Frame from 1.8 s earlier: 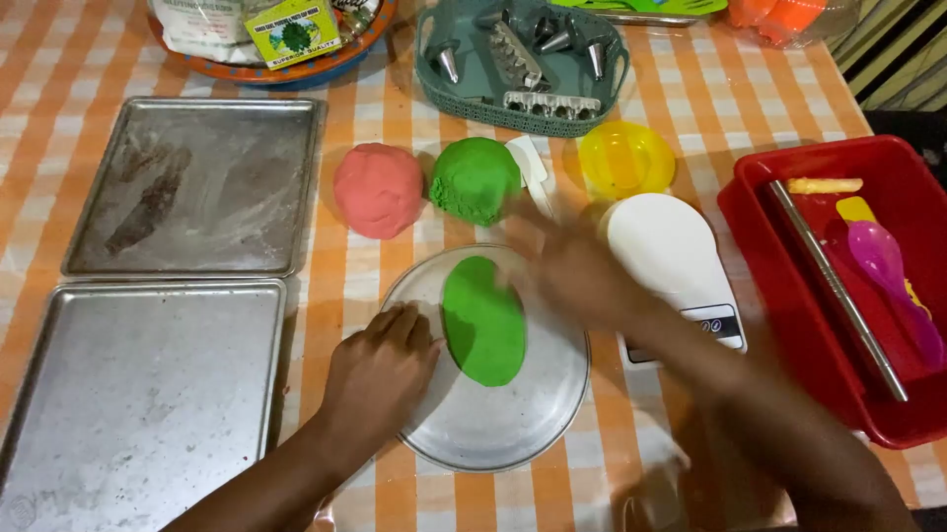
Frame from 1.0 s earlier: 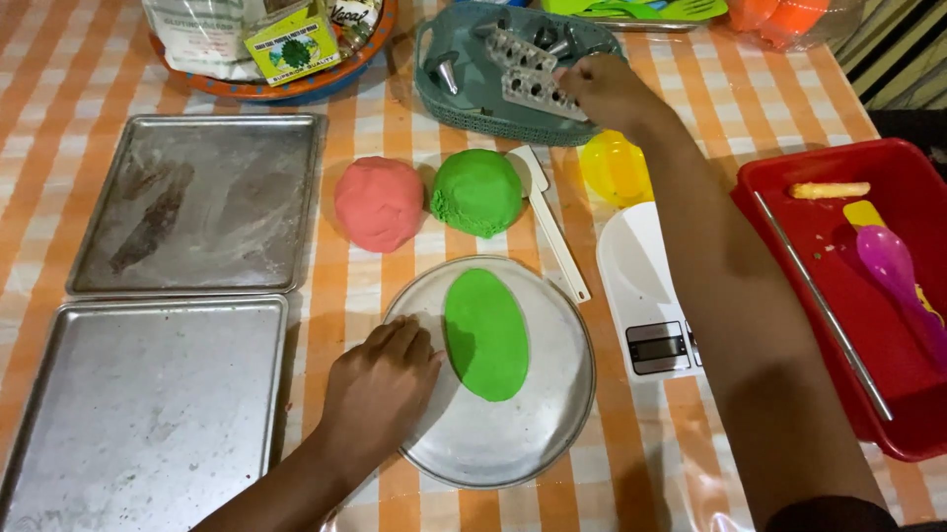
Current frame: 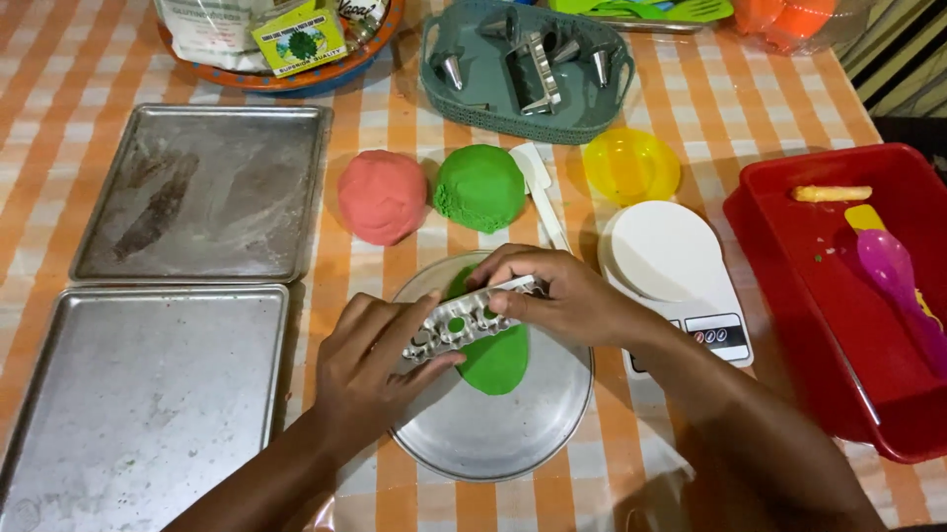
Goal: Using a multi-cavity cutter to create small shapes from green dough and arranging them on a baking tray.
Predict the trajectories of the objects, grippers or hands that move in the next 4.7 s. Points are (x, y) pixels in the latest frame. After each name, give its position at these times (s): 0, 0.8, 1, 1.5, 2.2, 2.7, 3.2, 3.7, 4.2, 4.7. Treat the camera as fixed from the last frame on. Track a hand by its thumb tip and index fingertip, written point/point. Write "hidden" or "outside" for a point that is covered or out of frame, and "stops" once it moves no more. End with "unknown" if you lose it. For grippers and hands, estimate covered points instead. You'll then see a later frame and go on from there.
metal four-cavity flower cutter with black handle: (468, 319) (447, 299) (454, 301) (449, 293) (449, 296) (445, 298) (444, 300) (442, 289) (444, 296) (453, 302)
left hand: (473, 352)/(435, 300) (413, 325)/(412, 307) (432, 335)/(411, 306) (415, 320)/(407, 304) (442, 327)/(404, 295) (442, 328)/(402, 294) (438, 340)/(406, 305) (420, 321)/(405, 300) (437, 334)/(408, 303) (435, 330)/(416, 309)
right hand: (491, 302)/(483, 302) (479, 305)/(512, 293) (485, 316)/(474, 303) (484, 339)/(455, 293) (602, 189)/(632, 155) (604, 181)/(638, 158) (469, 367)/(450, 335) (465, 389)/(428, 316) (516, 300)/(452, 299) (465, 374)/(436, 339)

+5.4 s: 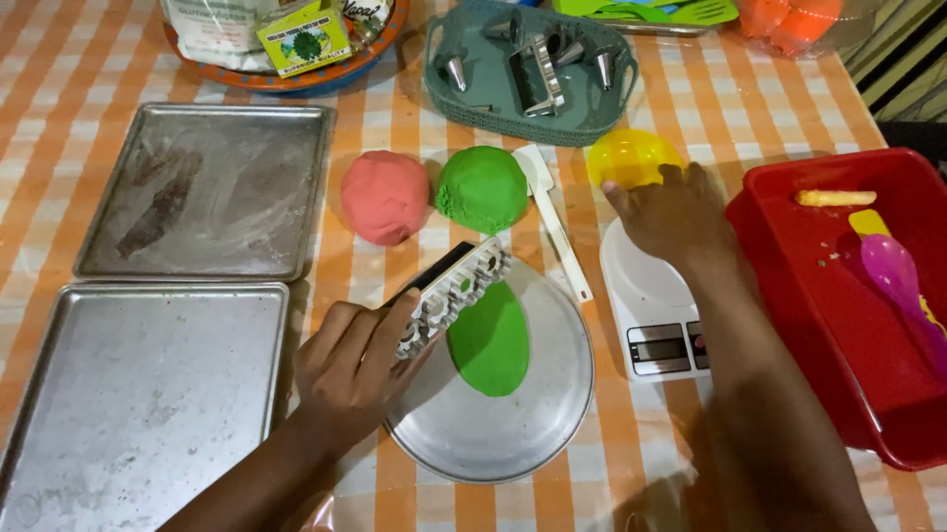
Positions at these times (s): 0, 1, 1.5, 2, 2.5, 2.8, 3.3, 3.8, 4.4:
right hand: (610, 191)/(641, 170) (493, 344)/(463, 313) (465, 388)/(430, 322) (465, 372)/(433, 322) (481, 342)/(455, 313) (492, 332)/(463, 326) (483, 359)/(450, 320) (524, 316)/(457, 311) (462, 397)/(431, 315)

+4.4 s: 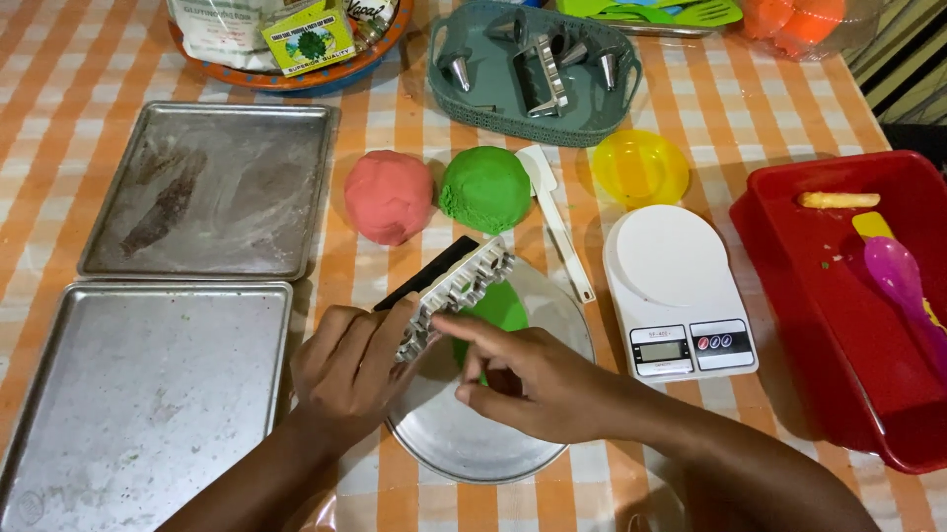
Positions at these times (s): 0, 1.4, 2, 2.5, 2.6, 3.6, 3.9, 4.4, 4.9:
right hand: (464, 397)/(433, 315) (518, 304)/(501, 279) (652, 157)/(657, 151) (614, 180)/(635, 201) (614, 183)/(637, 179) (496, 315)/(496, 277) (502, 314)/(502, 282) (517, 285)/(503, 271) (475, 356)/(462, 338)

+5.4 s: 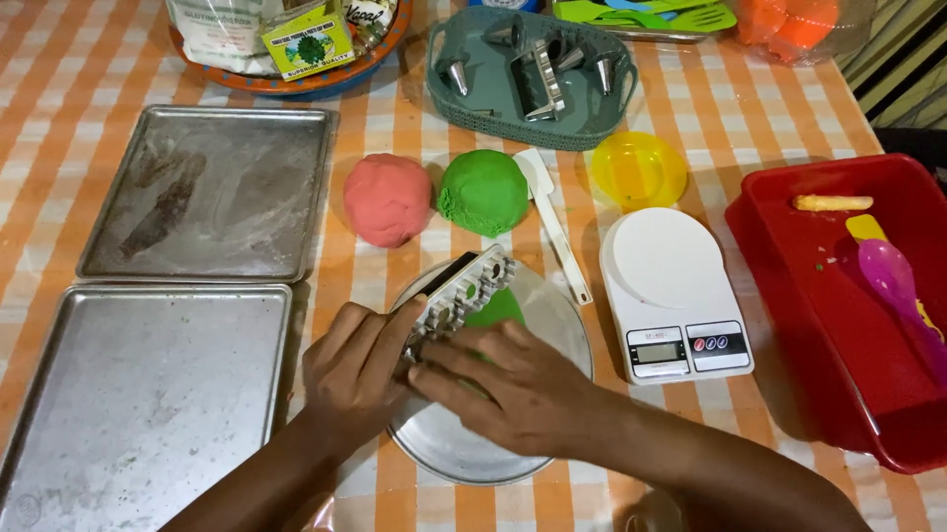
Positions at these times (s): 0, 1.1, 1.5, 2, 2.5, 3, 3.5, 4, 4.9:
left hand: (433, 374)/(419, 301) (452, 330)/(415, 298) (450, 333)/(414, 300) (439, 346)/(412, 297) (440, 331)/(419, 300) (452, 348)/(427, 303) (435, 331)/(431, 310) (436, 342)/(424, 316) (411, 328)/(427, 320)
right hand: (451, 387)/(419, 365) (588, 182)/(612, 163) (599, 186)/(617, 161) (463, 386)/(452, 336) (477, 360)/(450, 323) (467, 382)/(445, 348) (458, 347)/(439, 328) (510, 296)/(485, 272) (490, 354)/(465, 298)

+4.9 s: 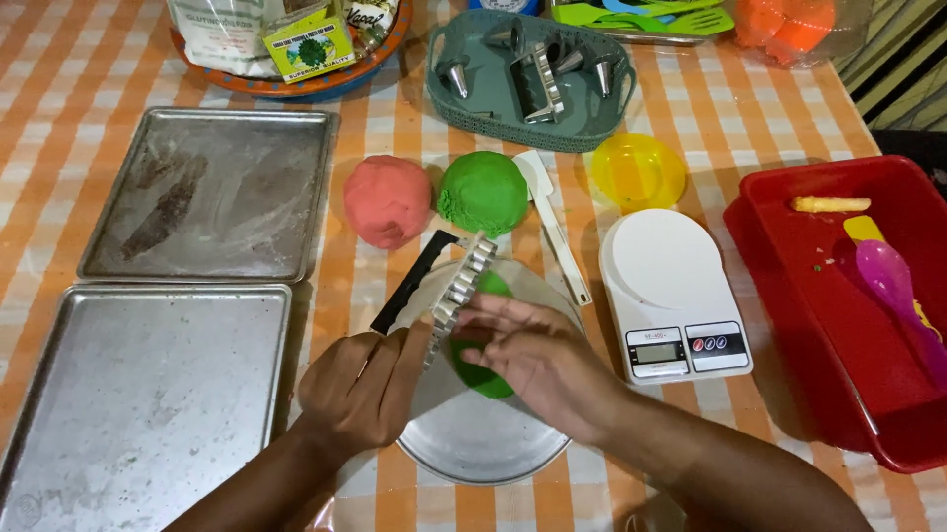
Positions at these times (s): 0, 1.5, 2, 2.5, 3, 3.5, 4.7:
metal four-cavity flower cutter with black handle: (444, 296) (439, 275) (449, 280) (455, 289) (455, 316) (459, 308) (432, 275)
left hand: (410, 327)/(426, 319) (397, 310)/(412, 281) (407, 321)/(432, 294) (402, 319)/(457, 303) (452, 350)/(411, 305) (449, 351)/(417, 311) (426, 319)/(381, 266)
right hand: (489, 353)/(464, 298) (507, 328)/(504, 285) (500, 321)/(491, 286) (535, 290)/(516, 281) (525, 317)/(500, 294) (479, 349)/(466, 318) (482, 414)/(488, 394)

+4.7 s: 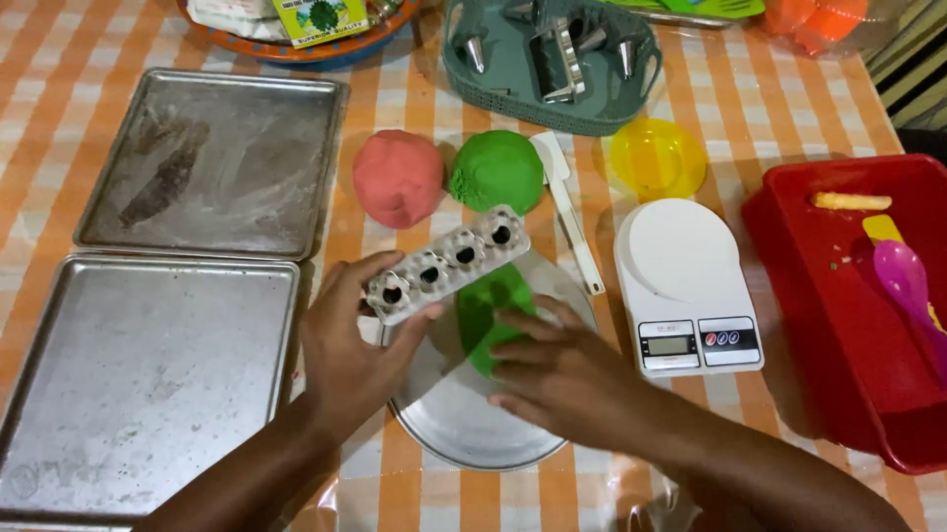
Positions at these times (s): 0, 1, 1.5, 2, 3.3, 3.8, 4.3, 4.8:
metal four-cavity flower cutter with black handle: (447, 265) (504, 307) (498, 315) stops
left hand: (439, 309)/(394, 253) (478, 344)/(452, 274) (496, 391)/(477, 306) (494, 385)/(484, 317) (495, 390)/(467, 305) (479, 412)/(453, 315) stops
right hand: (491, 408)/(496, 388) (509, 306)/(510, 317) (499, 313)/(503, 318) (501, 313)/(504, 322) (414, 280)/(441, 214) (415, 280)/(442, 219) stops

